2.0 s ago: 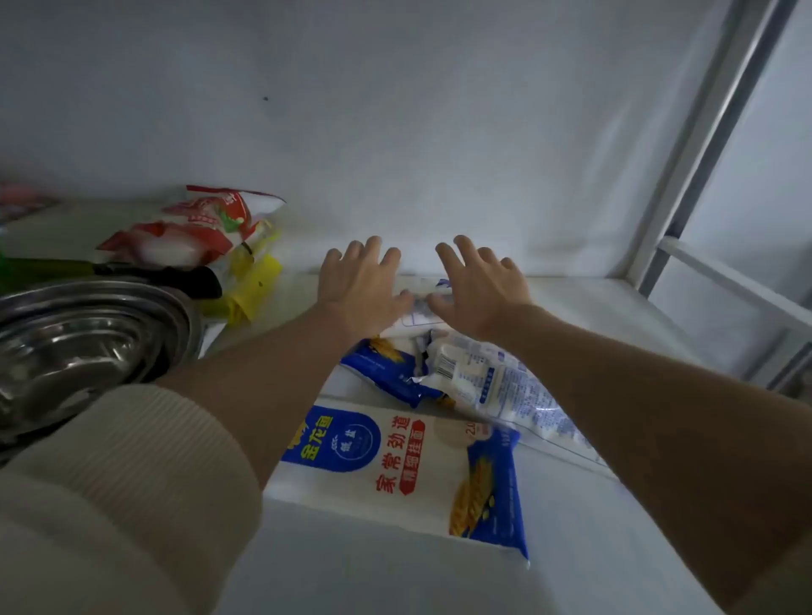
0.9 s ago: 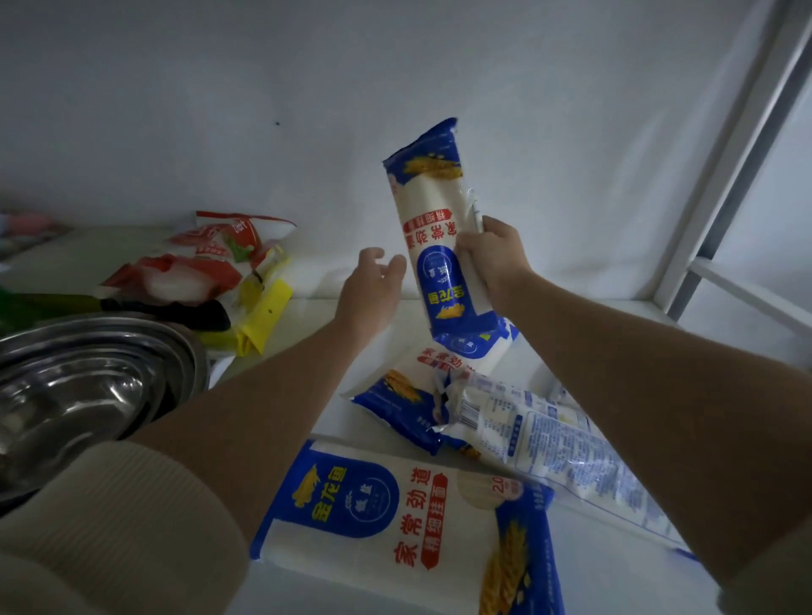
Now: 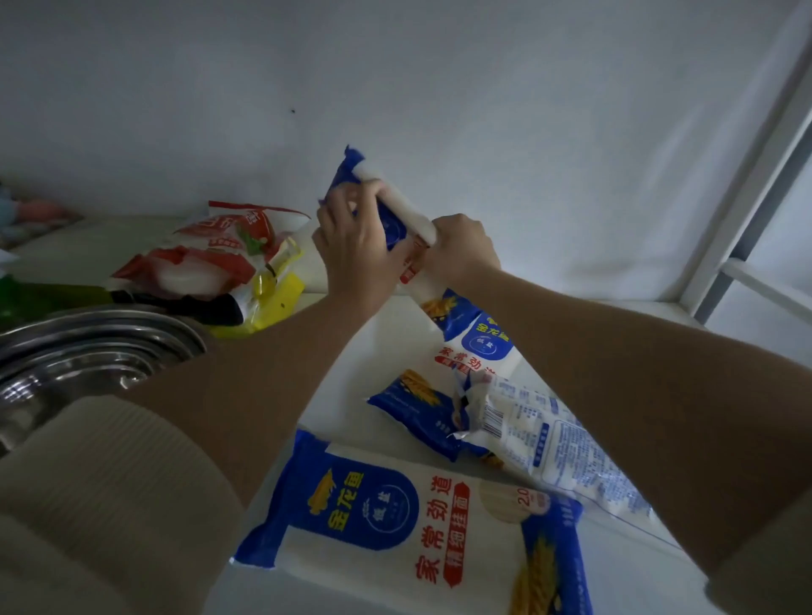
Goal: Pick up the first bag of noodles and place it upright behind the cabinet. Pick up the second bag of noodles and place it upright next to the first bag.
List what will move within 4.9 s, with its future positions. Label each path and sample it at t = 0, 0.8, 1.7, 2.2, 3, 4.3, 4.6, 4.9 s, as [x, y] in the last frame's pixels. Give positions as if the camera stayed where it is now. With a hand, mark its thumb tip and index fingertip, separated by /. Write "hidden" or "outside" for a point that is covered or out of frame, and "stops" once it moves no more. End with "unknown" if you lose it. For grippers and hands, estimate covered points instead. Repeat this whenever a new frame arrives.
blue and white noodle bag: [565, 454] [565, 454] [565, 454] [593, 463] [537, 279] [473, 243] stops
left hand: [415, 234]/[376, 195] [372, 250]/[371, 238] [538, 403]/[528, 377] [599, 472]/[591, 428] [528, 267]/[554, 276] [449, 256]/[440, 269] [449, 258]/[440, 257] [468, 261]/[455, 245]
right hand: [425, 246]/[426, 256] [417, 248]/[423, 242] [578, 426]/[584, 382] [617, 503]/[613, 442] [552, 270]/[552, 274] [495, 259]/[493, 236] [498, 256]/[503, 232] [509, 250]/[521, 213]

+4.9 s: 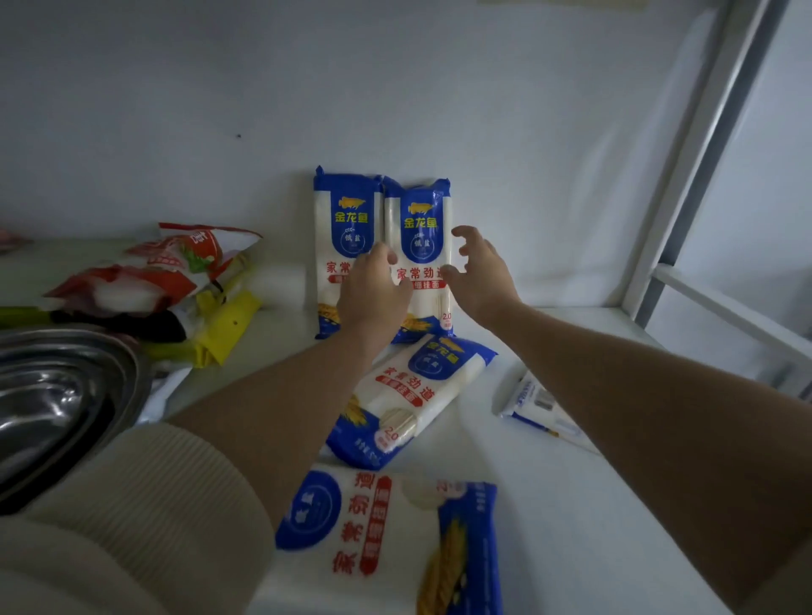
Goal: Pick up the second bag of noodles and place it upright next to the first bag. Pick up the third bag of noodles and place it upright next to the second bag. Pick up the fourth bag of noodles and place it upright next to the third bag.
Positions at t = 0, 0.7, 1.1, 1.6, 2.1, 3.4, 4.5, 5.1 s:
blue and white noodle bag: [409, 394] [413, 391] [473, 292] [493, 248] [489, 263] stops
blue and white noodle bag: [552, 412] [552, 412] [552, 412] [552, 412] [552, 412] [634, 373] [567, 251] [555, 269]
left hand: [407, 273]/[394, 258] [419, 375]/[404, 366] [473, 289]/[464, 276] [464, 254]/[469, 242] [462, 261]/[463, 269] [626, 347]/[620, 358] [532, 260]/[534, 260] [532, 274]/[524, 245]
right hand: [444, 260]/[455, 226] [447, 344]/[451, 326] [467, 266]/[477, 280] [506, 252]/[506, 244] [510, 273]/[511, 262] [737, 327]/[725, 290] [592, 240]/[586, 234] [565, 265]/[583, 248]

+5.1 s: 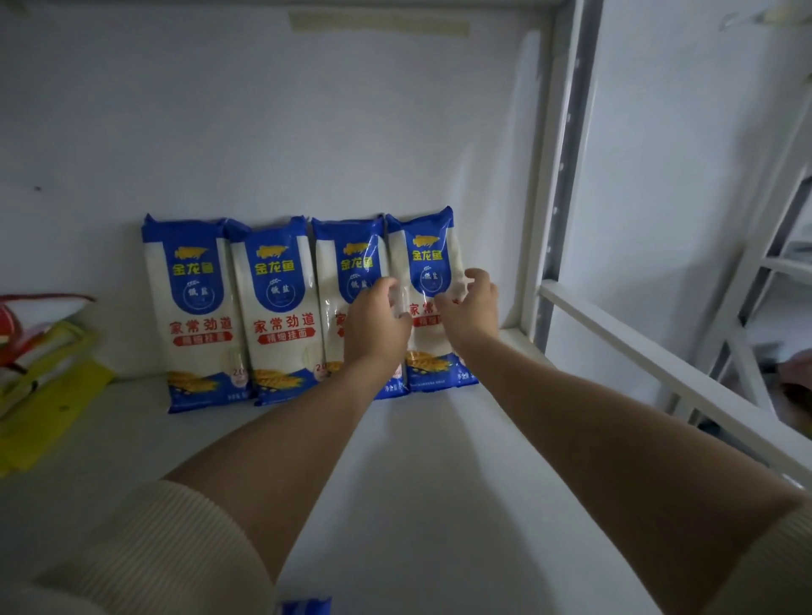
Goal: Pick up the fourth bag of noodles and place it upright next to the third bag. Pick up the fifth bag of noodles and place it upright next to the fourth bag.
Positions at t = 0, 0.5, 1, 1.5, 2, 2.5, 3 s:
blue and white noodle bag: [304, 606] [304, 606] [244, 545] [302, 446] [462, 293] [499, 286] [494, 293]
left hand: [405, 310]/[395, 279] [274, 373]/[275, 318] outside/[193, 572] [291, 468]/[304, 467] [463, 324]/[429, 316] [489, 292]/[487, 281] [468, 288]/[466, 276]
right hand: [440, 295]/[460, 275] [358, 336]/[349, 297] [240, 574]/[237, 517] [294, 554]/[306, 525] [478, 362]/[486, 347] [519, 277]/[518, 267] [516, 277]/[517, 270]

